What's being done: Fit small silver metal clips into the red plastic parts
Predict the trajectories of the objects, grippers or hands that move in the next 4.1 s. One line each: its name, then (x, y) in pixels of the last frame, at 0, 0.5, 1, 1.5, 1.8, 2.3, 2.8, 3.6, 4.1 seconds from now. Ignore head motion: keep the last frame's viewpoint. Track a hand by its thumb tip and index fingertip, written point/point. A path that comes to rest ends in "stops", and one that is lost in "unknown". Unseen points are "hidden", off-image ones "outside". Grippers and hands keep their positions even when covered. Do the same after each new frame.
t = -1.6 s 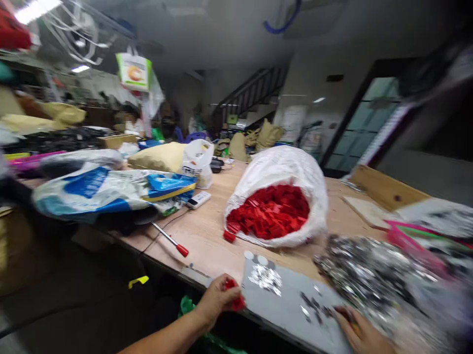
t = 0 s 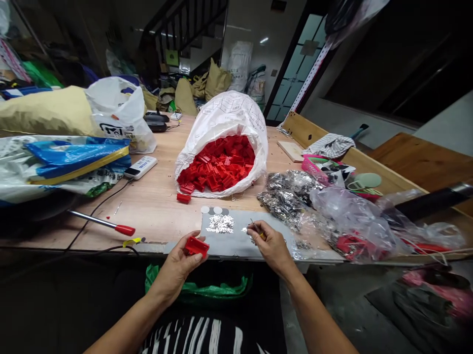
red plastic part: (197, 247) (197, 263) (194, 261) (198, 263) (199, 270) (201, 273) (203, 273) (204, 261) (206, 268)
small yellow-handled screwdriver: (256, 229) (223, 264) (221, 263) (220, 260) (216, 262) (218, 263) (223, 257) (224, 255) (228, 261)
small silver metal clip: (245, 230) (211, 260) (208, 259) (206, 257) (206, 259) (208, 261) hidden hidden hidden
left hand: (203, 251)/(198, 232) (202, 270)/(200, 255) (199, 267)/(198, 255) (194, 256)/(205, 243) (196, 257)/(206, 263) (200, 262)/(209, 265) (201, 261)/(207, 256) (208, 269)/(211, 253) (207, 276)/(208, 260)
right hand: (249, 229)/(249, 231) (216, 263)/(211, 264) (214, 262)/(210, 265) (212, 260)/(209, 260) (211, 263)/(204, 262) (211, 264)/(210, 272) (212, 263)/(217, 263) (212, 257)/(217, 252) (213, 272)/(215, 259)

